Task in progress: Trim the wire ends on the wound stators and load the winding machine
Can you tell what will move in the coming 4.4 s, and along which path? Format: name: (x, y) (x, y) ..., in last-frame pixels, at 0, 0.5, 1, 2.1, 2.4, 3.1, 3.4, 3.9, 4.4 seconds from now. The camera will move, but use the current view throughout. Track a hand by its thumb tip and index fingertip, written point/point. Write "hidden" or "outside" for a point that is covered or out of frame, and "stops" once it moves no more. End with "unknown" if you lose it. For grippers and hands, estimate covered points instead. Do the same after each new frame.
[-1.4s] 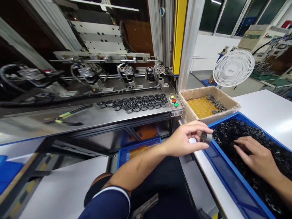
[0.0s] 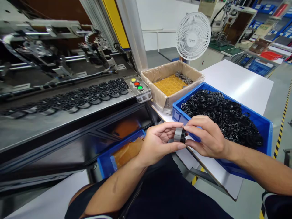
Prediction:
gray metal stator core: (178, 134) (178, 133) (177, 134) (170, 127) (156, 120) (172, 131) (177, 134) (176, 135) (176, 136)
black plastic end cap: (183, 136) (183, 134) (182, 136) (172, 129) (155, 122) hidden hidden hidden hidden
left hand: (187, 149)/(184, 127) (186, 147)/(183, 126) (185, 148)/(183, 126) (175, 130)/(176, 122) (164, 123)/(162, 116) (181, 146)/(179, 122) (186, 150)/(183, 125) (185, 149)/(183, 126) (185, 150)/(184, 128)
right hand: (186, 143)/(182, 131) (185, 141)/(181, 130) (186, 140)/(181, 133) (197, 116)/(200, 112) (212, 110)/(216, 113) (184, 140)/(183, 140) (185, 140)/(185, 135) (184, 140)/(180, 131) (183, 144)/(181, 132)

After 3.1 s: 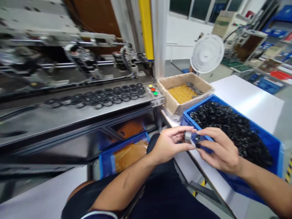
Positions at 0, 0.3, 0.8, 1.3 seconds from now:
gray metal stator core: (188, 137) (193, 140) (192, 141) (191, 143)
left hand: (196, 152)/(194, 130) (200, 157)/(199, 133) (199, 155)/(198, 134) (199, 157)/(198, 136)
right hand: (199, 147)/(198, 147) (200, 147)/(202, 142) (198, 147)/(197, 138) (198, 151)/(197, 139)

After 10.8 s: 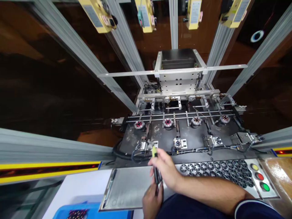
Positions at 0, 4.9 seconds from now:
green and black wire cutters: (156, 163) (228, 136)
right hand: (151, 158)/(151, 156) (231, 131)/(225, 132)

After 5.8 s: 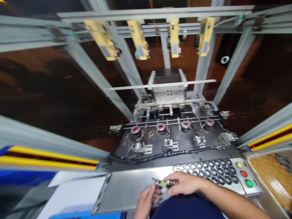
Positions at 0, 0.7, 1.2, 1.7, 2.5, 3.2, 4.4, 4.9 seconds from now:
green and black wire cutters: (163, 184) (159, 176) (159, 179) stops
copper-wound stator: (136, 130) (136, 130) (136, 130) (135, 130) (135, 130) (131, 145) (139, 164) (145, 157)
copper-wound stator: (161, 127) (161, 127) (161, 127) (161, 126) (160, 125) (171, 143) (171, 149) (171, 147)
left hand: (156, 184)/(158, 190) (151, 190)/(152, 191) (134, 131)/(133, 125) (136, 133)/(137, 128) (137, 130)/(137, 126) (129, 150)/(125, 147) (143, 169)/(93, 171) (129, 159)/(145, 147)
right hand: (170, 194)/(164, 185) (166, 183)/(163, 174) (159, 130)/(157, 125) unknown

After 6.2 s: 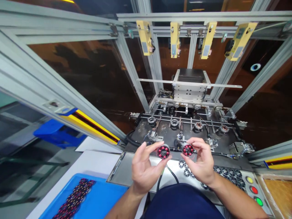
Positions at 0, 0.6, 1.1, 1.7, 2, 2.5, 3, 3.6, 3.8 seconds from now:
copper-wound stator: (163, 151) (159, 155) (142, 167) (143, 170) (143, 170) (143, 170) (143, 170) (143, 170) hidden
copper-wound stator: (188, 150) (189, 149) (153, 169) (152, 165) (152, 165) hidden hidden hidden hidden
copper-wound stator: (198, 125) (198, 125) (198, 125) (198, 125) (198, 125) (199, 127) (198, 126) (205, 125) (200, 129)
left hand: (168, 157)/(144, 145) (168, 154)/(145, 143) (143, 169)/(136, 160) (156, 144)/(153, 133) (191, 127)/(195, 121) (197, 129)/(198, 126) (199, 128)/(200, 125) (201, 131)/(202, 128) (194, 135)/(194, 128)
right hand: (184, 154)/(192, 145) (184, 154)/(192, 146) (149, 174)/(149, 168) (205, 143)/(202, 140) (227, 129)/(227, 126) (223, 131)/(222, 128) stops

